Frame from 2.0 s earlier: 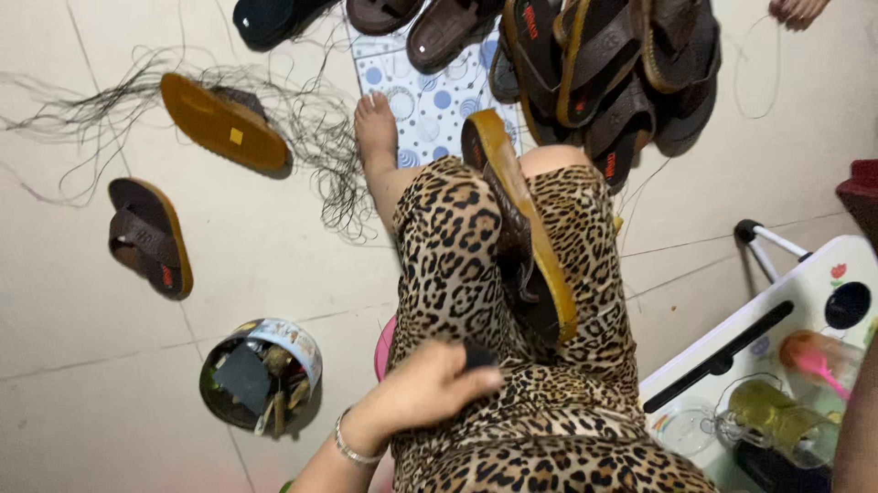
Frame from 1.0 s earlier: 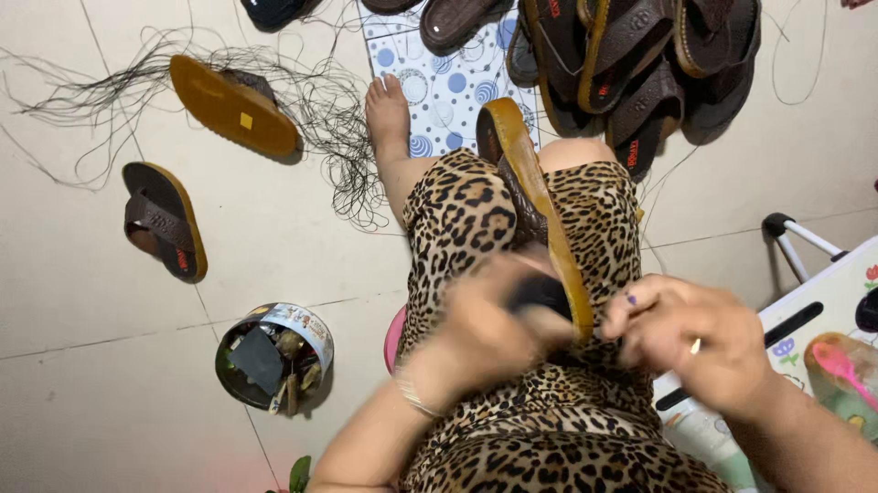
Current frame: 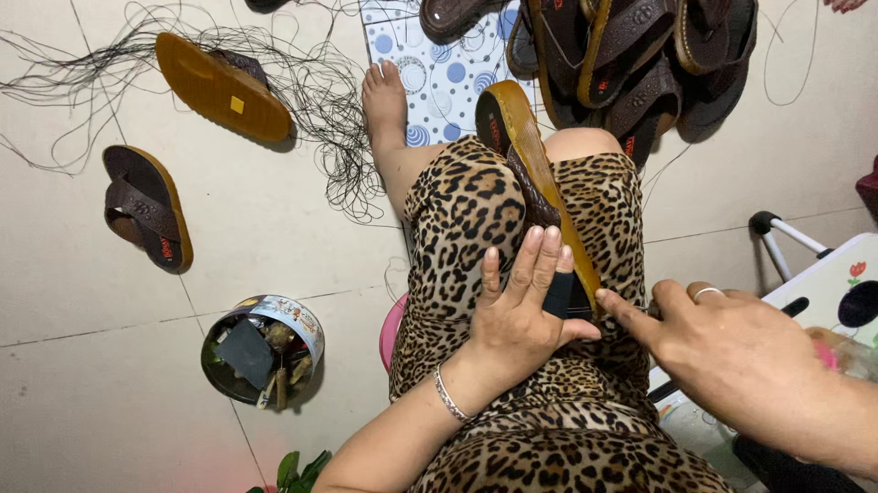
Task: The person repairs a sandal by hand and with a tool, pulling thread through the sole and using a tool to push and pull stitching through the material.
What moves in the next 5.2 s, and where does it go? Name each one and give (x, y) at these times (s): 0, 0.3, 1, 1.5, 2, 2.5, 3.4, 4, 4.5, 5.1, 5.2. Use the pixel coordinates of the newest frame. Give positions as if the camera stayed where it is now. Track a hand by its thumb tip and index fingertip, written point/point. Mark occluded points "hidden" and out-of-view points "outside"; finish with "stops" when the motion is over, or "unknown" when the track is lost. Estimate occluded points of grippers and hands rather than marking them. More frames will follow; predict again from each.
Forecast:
brown sandal with amber sole: (540, 200) (535, 193) (544, 214) (542, 209) (542, 209) (542, 209) (542, 209) (538, 195) (543, 201) (543, 222) (543, 222)
stitching awl: (604, 308) (585, 297) (698, 313) (587, 326) (615, 284) (643, 242) (595, 306) (586, 298) (585, 294) (677, 362) (691, 356)
black stitching thread: (562, 311) (585, 310) (639, 309) (565, 317) (615, 300) (388, 257) (547, 318) (560, 306) (569, 298) (612, 340) (622, 339)
left hand: (605, 337)/(567, 247) (598, 345)/(564, 250) (546, 299)/(555, 262) (555, 324)/(551, 281) (511, 332)/(538, 327) (308, 207)/(343, 217) (558, 338)/(513, 255) (591, 338)/(561, 252) (561, 318)/(556, 295) (533, 291)/(536, 281) (530, 290)/(524, 273)
right hand: (681, 331)/(609, 291) (611, 322)/(606, 293) (728, 339)/(677, 281) (601, 347)/(578, 327) (695, 261)/(687, 215) (633, 255)/(641, 312) (644, 329)/(597, 291) (597, 315)/(608, 297) (648, 320)/(598, 286) (638, 375)/(670, 390) (666, 375)/(666, 377)

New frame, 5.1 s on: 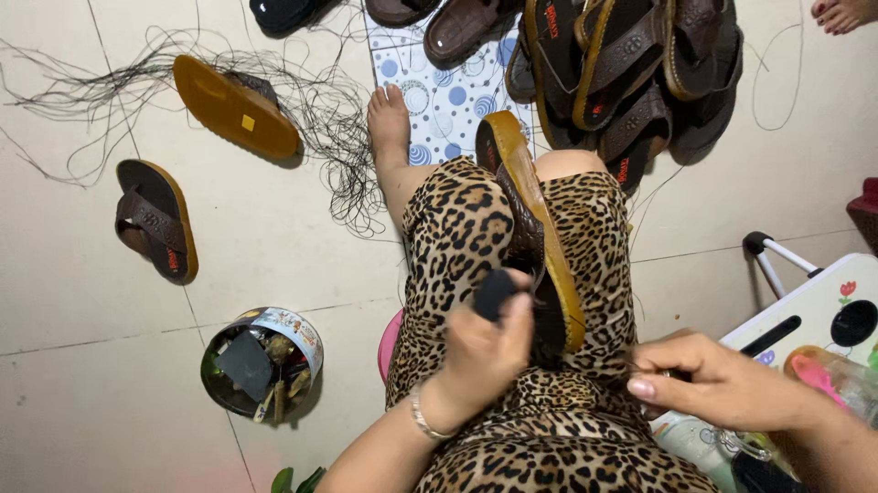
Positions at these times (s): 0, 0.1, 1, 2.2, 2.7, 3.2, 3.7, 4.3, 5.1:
brown sandal with amber sole: (535, 233) (535, 233) (535, 233) (535, 233) (535, 233) (535, 233) (535, 233) (535, 215) (540, 234)
stitching awl: (667, 373) (680, 367) (692, 329) outside (645, 339) (682, 304) (587, 326) (574, 315) (683, 335)
black stitching thread: (604, 351) (613, 350) (616, 334) (707, 254) (399, 304) (469, 322) (541, 340) (577, 336) (620, 331)
left hand: (528, 301)/(530, 292) (524, 300)/(519, 284) (510, 305)/(520, 292) (502, 372)/(453, 387) (297, 237)/(340, 249) (470, 343)/(480, 320) (552, 353)/(516, 273) (587, 346)/(555, 262) (524, 321)/(542, 289)
right hand: (628, 385)/(660, 400) (656, 385)/(657, 389) (666, 320)/(670, 346) (845, 205)/(862, 184) (624, 335)/(609, 364) (670, 322)/(653, 266) (628, 355)/(587, 319) (604, 336)/(600, 318) (711, 353)/(661, 304)

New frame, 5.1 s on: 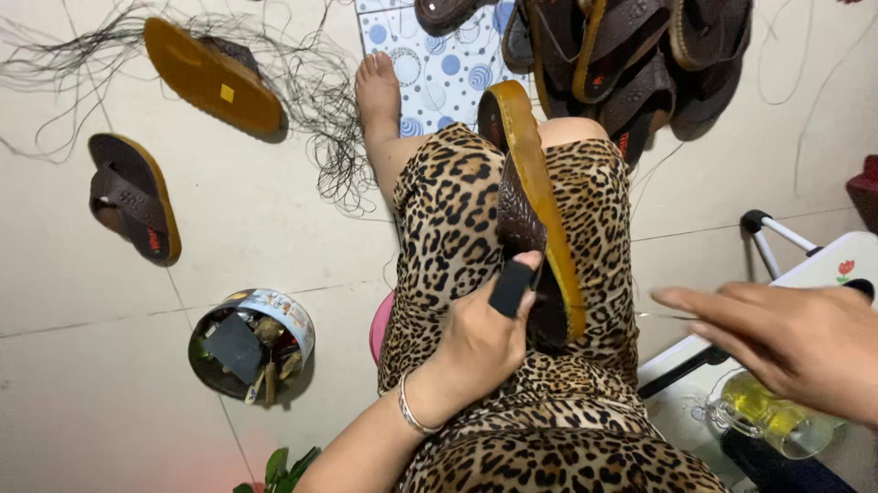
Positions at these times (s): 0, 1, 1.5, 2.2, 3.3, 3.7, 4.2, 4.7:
stitching awl: (680, 318) hidden hidden (583, 306) (572, 303) (687, 307) (582, 327) hidden
black stitching thread: (617, 314) (655, 275) (392, 277) (535, 318) (594, 310) (618, 307) (555, 319) (653, 237)
left hand: (518, 305)/(537, 272) (503, 355)/(504, 352) (332, 218)/(369, 237) (367, 265)/(303, 242) (564, 366)/(572, 347) (523, 303)/(529, 263) (532, 313)/(523, 282) (493, 350)/(516, 335)
right hand: (709, 336)/(658, 286) (725, 214)/(731, 186) (621, 267)/(626, 317) (631, 332)/(584, 296) (611, 323)/(578, 286) (699, 318)/(662, 271) (599, 348)/(567, 336) (735, 208)/(738, 175)

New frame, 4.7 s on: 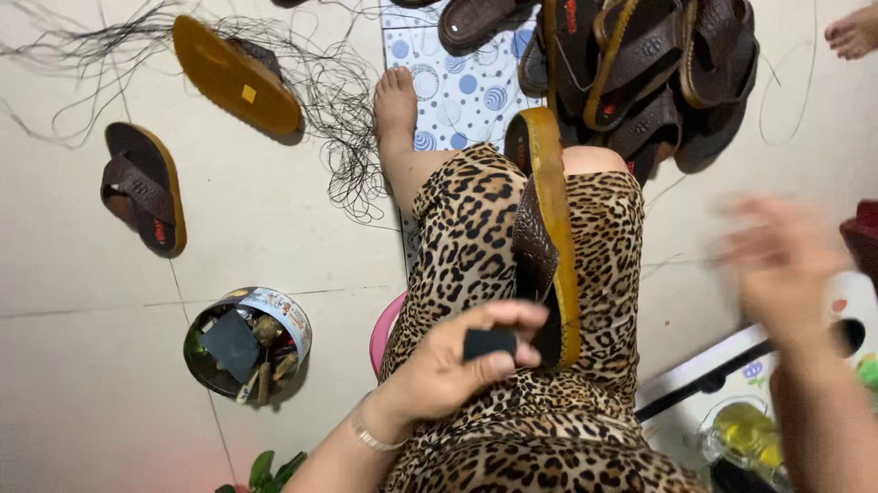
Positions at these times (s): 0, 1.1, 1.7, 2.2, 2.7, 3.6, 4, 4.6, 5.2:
brown sandal with amber sole: (545, 236) (545, 236) (549, 218) (549, 216) (548, 232) (558, 232) (550, 254) (536, 315) (545, 304)
stitching awl: hidden (587, 317) (581, 313) (573, 306) (564, 312) hidden hidden hidden hidden
black stitching thread: (661, 263) (539, 327) hidden hidden hidden (654, 338) hidden hidden hidden
left hand: (510, 359)/(531, 346) (368, 265)/(333, 253) (588, 349)/(558, 263) (584, 353)/(562, 268) (542, 322)/(530, 307) (589, 341)/(565, 273) (348, 288)/(315, 268) (531, 429)/(479, 448) (547, 432)/(499, 432)
right hand: (738, 242)/(744, 211) (637, 342)/(590, 308) (654, 339)/(599, 309) (581, 318)/(593, 305) (587, 325)/(580, 303) (729, 342)/(696, 358) outside/(876, 269) (587, 428)/(570, 399) (588, 421)/(547, 392)

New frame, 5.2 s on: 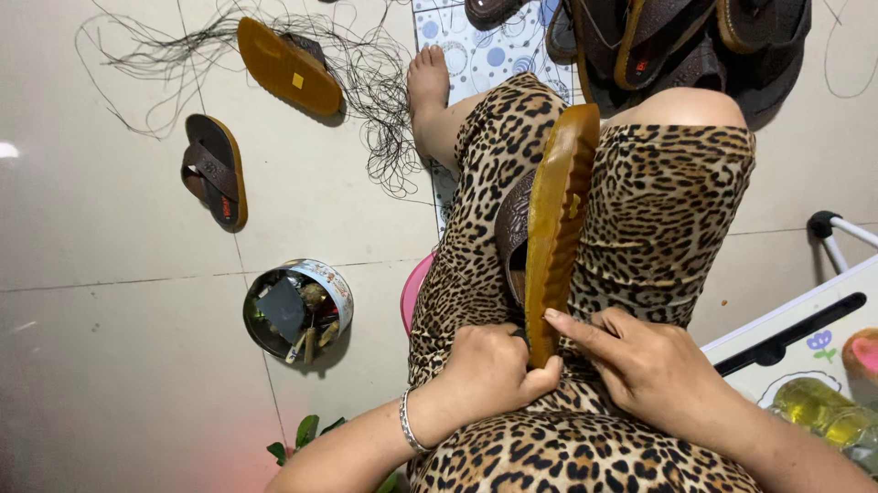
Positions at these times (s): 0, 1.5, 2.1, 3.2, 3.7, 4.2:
brown sandal with amber sole: (551, 233) (529, 244) (545, 244) (552, 231) stops
left hand: (557, 361)/(511, 365) (514, 360)/(528, 325) (570, 401)/(507, 264) (588, 353)/(525, 249) stops
right hand: (600, 351)/(553, 315) (556, 357)/(543, 327) (651, 381)/(614, 339) (750, 347)/(725, 323) (646, 331)/(630, 297) (627, 335)/(615, 282)

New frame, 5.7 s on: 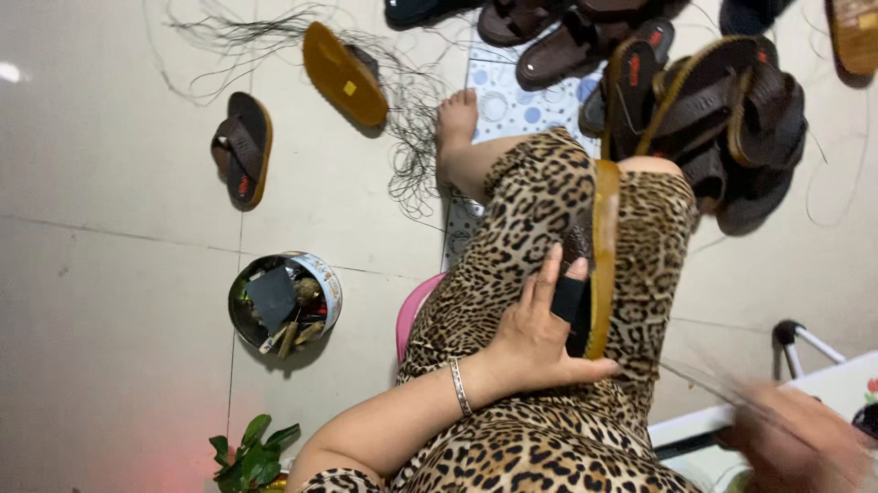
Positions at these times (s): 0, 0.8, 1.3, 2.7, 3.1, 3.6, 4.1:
brown sandal with amber sole: (595, 257) (595, 262) (595, 262) (581, 266) (580, 270) (584, 272) (584, 264)
stitching awl: hidden (706, 294) (684, 315) hidden hidden (671, 370) (637, 350)
bundle of black threads: (409, 134) (410, 117) (413, 120) (400, 159) (411, 162) (408, 152) (408, 152)
left hand: (610, 372)/(578, 260) (436, 180)/(418, 190) (413, 172)/(395, 165) (192, 88)/(217, 91) (339, 179)/(319, 145) (595, 390)/(581, 287) (598, 385)/(582, 284)
right hand: (740, 425)/(762, 434) (694, 288)/(691, 274) (669, 309)/(669, 287) (576, 359)/(590, 309) (570, 365)/(590, 303) (674, 358)/(669, 309) (653, 381)/(614, 348)

